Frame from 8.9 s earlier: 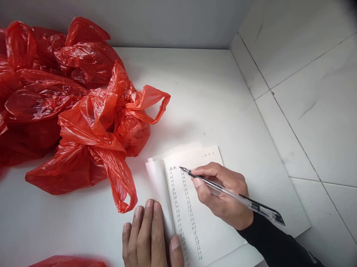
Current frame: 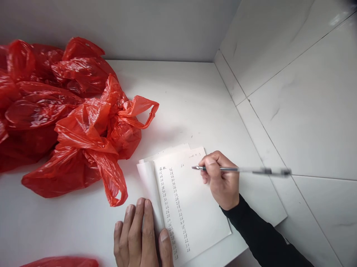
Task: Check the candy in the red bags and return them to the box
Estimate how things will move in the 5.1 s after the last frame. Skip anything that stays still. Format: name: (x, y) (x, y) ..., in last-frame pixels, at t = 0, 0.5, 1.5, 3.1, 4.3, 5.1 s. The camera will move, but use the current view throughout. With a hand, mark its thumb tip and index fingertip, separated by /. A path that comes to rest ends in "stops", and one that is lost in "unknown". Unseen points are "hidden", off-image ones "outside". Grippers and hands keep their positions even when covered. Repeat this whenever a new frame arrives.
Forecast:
clear pen with black grip: (241, 170) (219, 152) (219, 171) stops
red plastic bag of candy: (61, 263) (61, 263) outside hidden hidden hidden
left hand: (162, 233)/(147, 206) (157, 239)/(146, 213) unknown
right hand: (207, 159)/(203, 170) (218, 166)/(231, 177) unknown

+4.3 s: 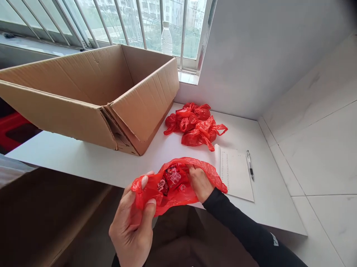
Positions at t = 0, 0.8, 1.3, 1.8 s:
red plastic bag of candy: (176, 184) (172, 192) (175, 186) (195, 194)
left hand: (153, 200)/(142, 184) (148, 200)/(127, 182) (139, 201)/(127, 185) (157, 185)/(155, 165)
right hand: (194, 172)/(185, 166) (167, 188)/(162, 183) (192, 191)/(185, 173) (235, 186)/(228, 179)

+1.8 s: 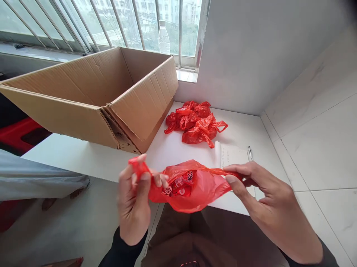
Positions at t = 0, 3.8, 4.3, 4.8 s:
red plastic bag of candy: (187, 187) (114, 75) stops
large open cardboard box: (103, 100) (66, 173) (73, 133) (78, 104)
right hand: (227, 180)/(221, 173) (132, 150)/(146, 110) (180, 146)/(178, 138) (186, 154)/(186, 145)

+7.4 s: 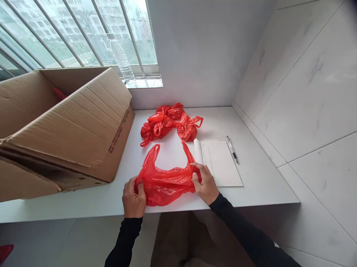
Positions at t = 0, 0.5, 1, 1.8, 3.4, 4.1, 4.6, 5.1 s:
red plastic bag of candy: (166, 184) (171, 185) (162, 196) (153, 209) (167, 202) (162, 206) (157, 208) (160, 205)
left hand: (141, 180)/(142, 177) (163, 178)/(156, 171) (145, 205)/(138, 198) (113, 242)/(123, 239) (135, 239)/(138, 240) (137, 248)/(137, 241) (123, 244)/(122, 223) (128, 251)/(123, 226)
right hand: (196, 174)/(191, 165) (194, 184)/(192, 182) (189, 192)/(178, 185) (177, 202)/(171, 202) (188, 182)/(188, 179) (172, 197)/(160, 192) (169, 185)/(169, 185) (178, 179)/(176, 175)

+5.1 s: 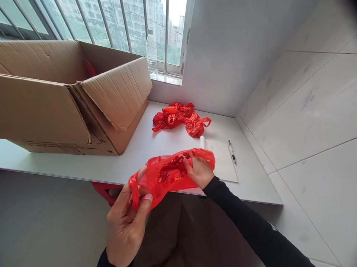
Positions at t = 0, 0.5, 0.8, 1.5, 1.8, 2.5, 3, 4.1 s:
red plastic bag of candy: (170, 174) (163, 177) (172, 169) (178, 170) (174, 172) (176, 150) (177, 141) (180, 148)
left hand: (149, 194)/(146, 175) (144, 196)/(136, 176) (141, 174)/(133, 154) (153, 158)/(155, 140) (152, 160)/(153, 144) (161, 138)/(150, 137) (153, 127)/(161, 135) (183, 143)/(182, 138)
right hand: (186, 159)/(183, 158) (171, 174)/(168, 171) (207, 165)/(204, 161) (208, 168)/(207, 164) (207, 169)/(205, 164) (196, 141)/(193, 140) (195, 137)/(195, 139) (190, 136)/(182, 136)

